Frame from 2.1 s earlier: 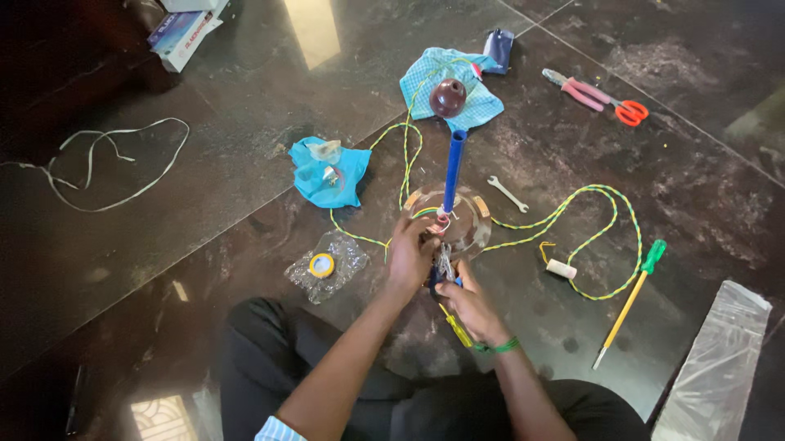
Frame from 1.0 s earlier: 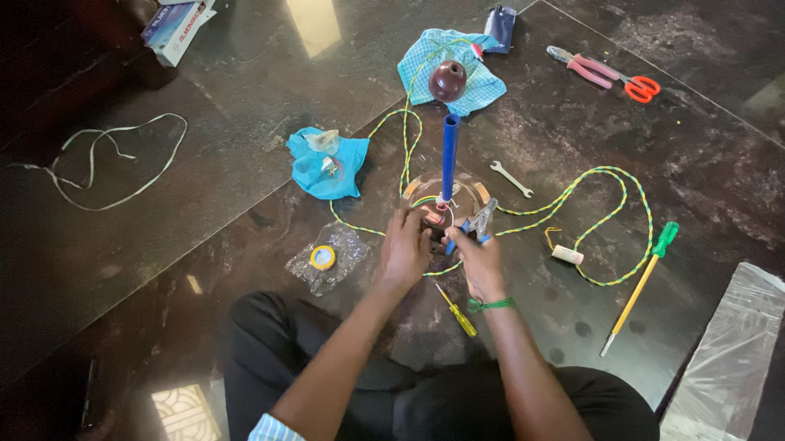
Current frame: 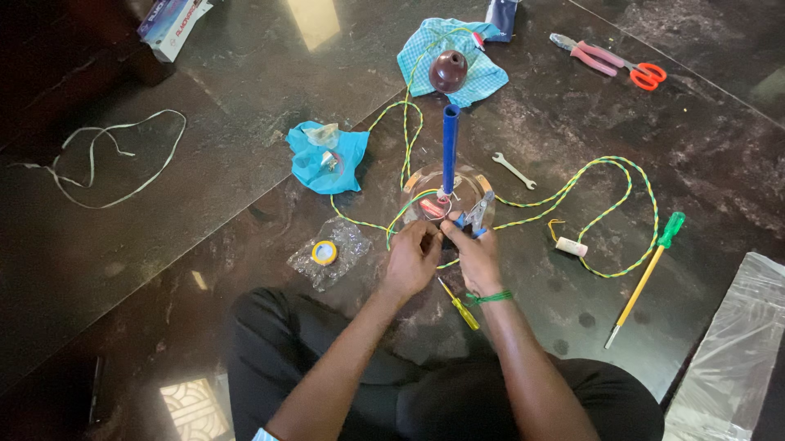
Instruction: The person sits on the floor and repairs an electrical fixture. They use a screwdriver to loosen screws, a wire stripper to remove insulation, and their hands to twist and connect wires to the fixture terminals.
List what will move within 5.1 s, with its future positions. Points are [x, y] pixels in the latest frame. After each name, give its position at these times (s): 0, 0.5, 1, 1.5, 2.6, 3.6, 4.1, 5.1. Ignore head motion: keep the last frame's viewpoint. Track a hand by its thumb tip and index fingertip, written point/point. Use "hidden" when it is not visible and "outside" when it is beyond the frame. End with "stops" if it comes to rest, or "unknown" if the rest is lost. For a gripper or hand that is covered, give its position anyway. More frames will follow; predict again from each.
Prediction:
blue-handled wire stripper: [476, 216] [483, 216] [483, 216] [483, 230] [473, 230] [476, 232] [476, 232] [498, 223]
left hand: [439, 238]/[433, 236] [431, 237]/[434, 233] [449, 229]/[456, 214] [456, 212]/[454, 206] [456, 216]/[455, 210] [467, 225]/[457, 213] [456, 216]/[453, 211] [471, 224]/[449, 212]
right hand: [446, 226]/[450, 216] [455, 223]/[459, 214] [462, 223]/[462, 215] [472, 242]/[490, 220] [473, 251]/[488, 217] [484, 246]/[488, 229] [474, 244]/[485, 232] [479, 246]/[498, 236]

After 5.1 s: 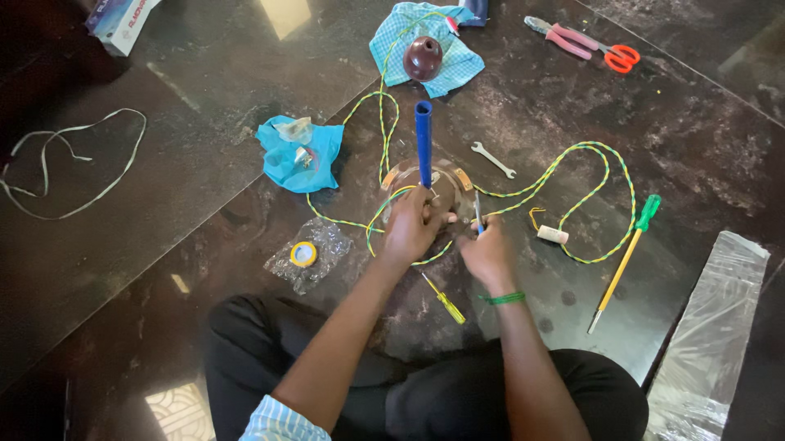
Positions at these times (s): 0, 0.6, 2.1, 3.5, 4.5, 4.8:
blue-handled wire stripper: [478, 214] [482, 266] [482, 289] stops
left hand: [451, 217]/[430, 205] [435, 220]/[430, 216] [419, 226]/[415, 213] [429, 230]/[433, 230] [423, 225]/[430, 225] [425, 222]/[431, 226]
right hand: [461, 238]/[480, 228] [477, 274]/[507, 258] [441, 234]/[438, 242] [442, 239]/[438, 241] [433, 245]/[448, 222] [430, 235]/[436, 228]

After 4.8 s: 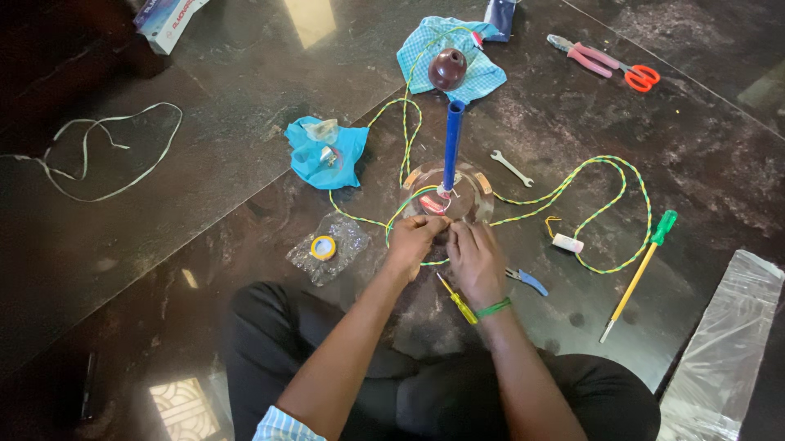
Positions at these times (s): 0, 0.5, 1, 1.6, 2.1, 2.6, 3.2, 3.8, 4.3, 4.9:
small silver component with red and white leads: [328, 154] [328, 154] [328, 154] [328, 154] [328, 154] [328, 154] [343, 162] [402, 161] [428, 163] [422, 198]
thin white fixture wire: [446, 206] [446, 206] [443, 207] [445, 212] [445, 211] [476, 197] stops
left hand: [444, 220]/[449, 224] [446, 220]/[454, 226] [428, 218]/[433, 209] [438, 222]/[443, 222] [443, 223]/[450, 225] [415, 222]/[418, 216] [359, 182]/[363, 173] [400, 185]/[403, 172] [431, 183]/[432, 156] [429, 197]/[422, 193]
right hand: [450, 231]/[455, 224] [457, 232]/[455, 235] [454, 231]/[448, 236] [436, 239]/[450, 232] [448, 233]/[443, 234] [456, 225]/[445, 235] [457, 271]/[457, 274] [427, 212]/[425, 202] [439, 174]/[444, 166] [446, 204]/[440, 195]

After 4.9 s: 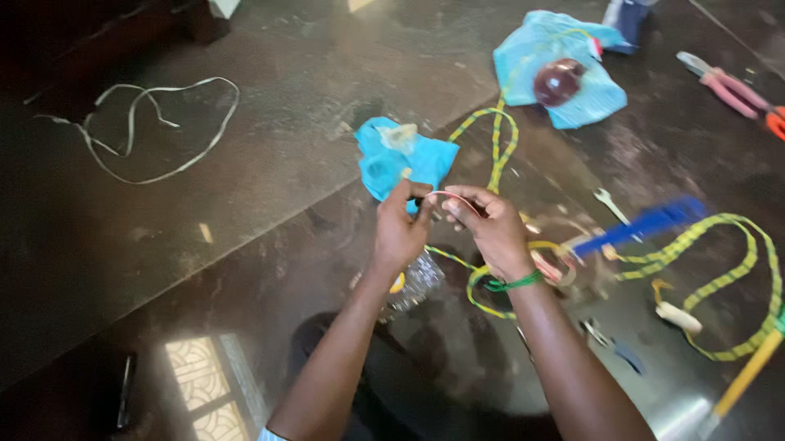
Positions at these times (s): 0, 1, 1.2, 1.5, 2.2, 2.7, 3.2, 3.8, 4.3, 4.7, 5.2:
small silver component with red and white leads: [423, 198] [459, 238] [463, 242] [463, 245] [466, 259] [462, 269] [459, 269] [452, 249] [480, 256] [477, 257] [473, 258]
left hand: [435, 195]/[427, 191] [449, 245]/[450, 219] [464, 240]/[472, 232] [454, 237]/[459, 232] [467, 241]/[471, 237] [466, 239]/[471, 237] [465, 245]/[470, 244] [459, 244]/[463, 245] [472, 250]/[475, 251] [468, 256]/[470, 254] [462, 253]/[466, 250]
right hand: [454, 203]/[448, 193] [457, 243]/[452, 237] [454, 248]/[451, 248] [463, 254]/[473, 233] [492, 237]/[486, 231] [485, 247]/[487, 233] [481, 262]/[488, 240] [514, 231]/[515, 221] [487, 252]/[486, 238] [481, 259]/[486, 244] [480, 257]/[479, 242]

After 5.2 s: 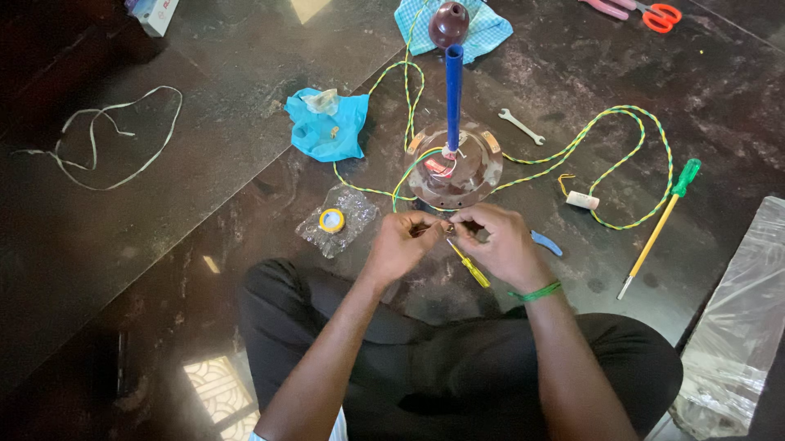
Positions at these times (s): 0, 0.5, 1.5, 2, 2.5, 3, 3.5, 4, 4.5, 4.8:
blue-handled wire stripper: [538, 238] [538, 238] [522, 220] [459, 226] [474, 229] [461, 226] [464, 224] stops
small silver component with red and white leads: [446, 229] [445, 227] [427, 244] [426, 239] [424, 231] [438, 211] [434, 232] [434, 239] [438, 227] [440, 215]
left hand: [440, 229]/[444, 226] [444, 228]/[451, 225] [439, 221]/[443, 212] [438, 213]/[442, 208] [430, 211]/[438, 203] [440, 212]/[447, 202] [443, 213]/[451, 203] [441, 216]/[449, 203] [442, 215]/[447, 207] [445, 219]/[443, 213]
right hand: [457, 230]/[454, 215] [482, 220]/[493, 214] [512, 234]/[518, 238] [461, 246]/[471, 201] [475, 259]/[463, 216] [463, 249]/[476, 202] [466, 247]/[480, 204] [465, 246]/[480, 200] [468, 243]/[480, 201] [465, 244]/[477, 208]

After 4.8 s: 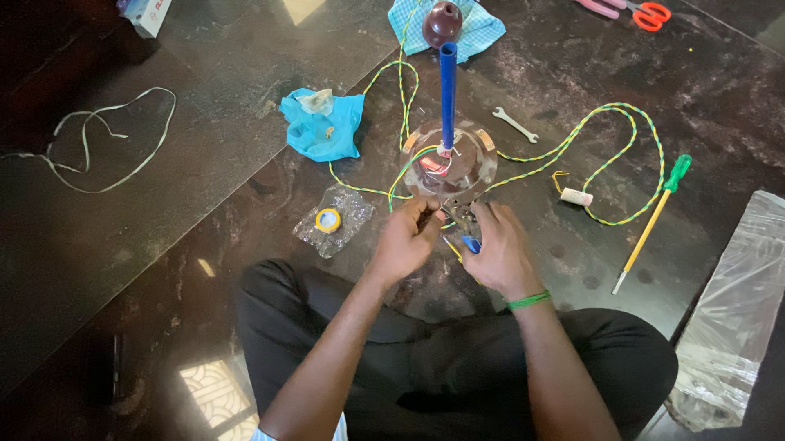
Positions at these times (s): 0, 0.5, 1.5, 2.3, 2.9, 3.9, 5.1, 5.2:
blue-handled wire stripper: [462, 218] [455, 228] [447, 227] [438, 239] [435, 242] [443, 240] [437, 243] [437, 242]
small silver component with red and white leads: [437, 214] [428, 213] [426, 214] [421, 216] [420, 216] [414, 222] [416, 229] [416, 229]
left hand: [442, 217]/[439, 212] [443, 222]/[430, 213] [425, 223]/[415, 223] [427, 228]/[411, 232] [423, 229]/[403, 236] [424, 222]/[420, 225] [429, 237]/[413, 237] [427, 238]/[414, 238]
right hand: [462, 242]/[474, 207] [458, 249]/[465, 213] [449, 255]/[442, 241] [439, 267]/[427, 240] [444, 258]/[428, 233] [439, 261]/[453, 215] [439, 262]/[442, 238] [440, 263]/[439, 239]

